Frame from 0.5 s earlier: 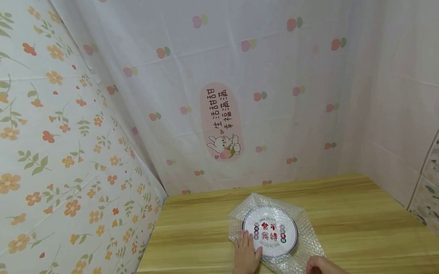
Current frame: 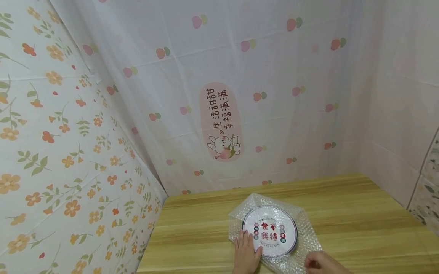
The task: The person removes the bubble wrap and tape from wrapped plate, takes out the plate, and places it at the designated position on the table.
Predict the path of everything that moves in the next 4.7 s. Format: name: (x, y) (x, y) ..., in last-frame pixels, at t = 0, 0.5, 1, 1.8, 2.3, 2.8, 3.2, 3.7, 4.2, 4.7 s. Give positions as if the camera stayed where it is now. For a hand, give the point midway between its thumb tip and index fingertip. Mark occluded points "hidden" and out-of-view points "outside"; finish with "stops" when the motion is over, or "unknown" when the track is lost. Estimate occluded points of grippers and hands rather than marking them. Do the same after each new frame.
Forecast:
right hand: (310, 272) (304, 261) (301, 254) (298, 250) (296, 247) (293, 243) (291, 242) (289, 242) stops

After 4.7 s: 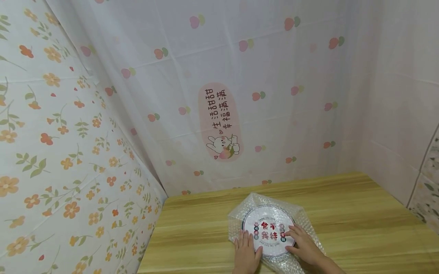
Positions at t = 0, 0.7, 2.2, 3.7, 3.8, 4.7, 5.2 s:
right hand: (287, 244) (288, 245) (289, 247) (280, 232) (281, 234) (285, 233) (285, 232)

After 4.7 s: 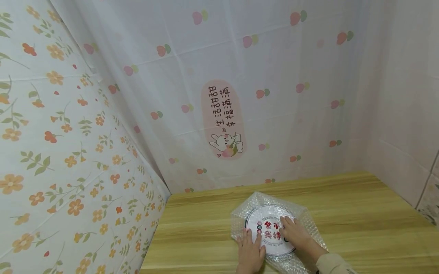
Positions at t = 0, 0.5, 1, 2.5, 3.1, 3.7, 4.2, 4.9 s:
right hand: (288, 233) (288, 232) (288, 233) (289, 233) (290, 228) (293, 224) (296, 221) (295, 214)

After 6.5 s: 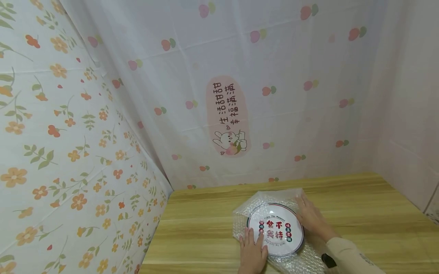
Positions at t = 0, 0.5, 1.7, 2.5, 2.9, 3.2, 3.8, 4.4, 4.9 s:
right hand: (300, 206) (298, 213) (291, 228) (288, 234) (287, 236) stops

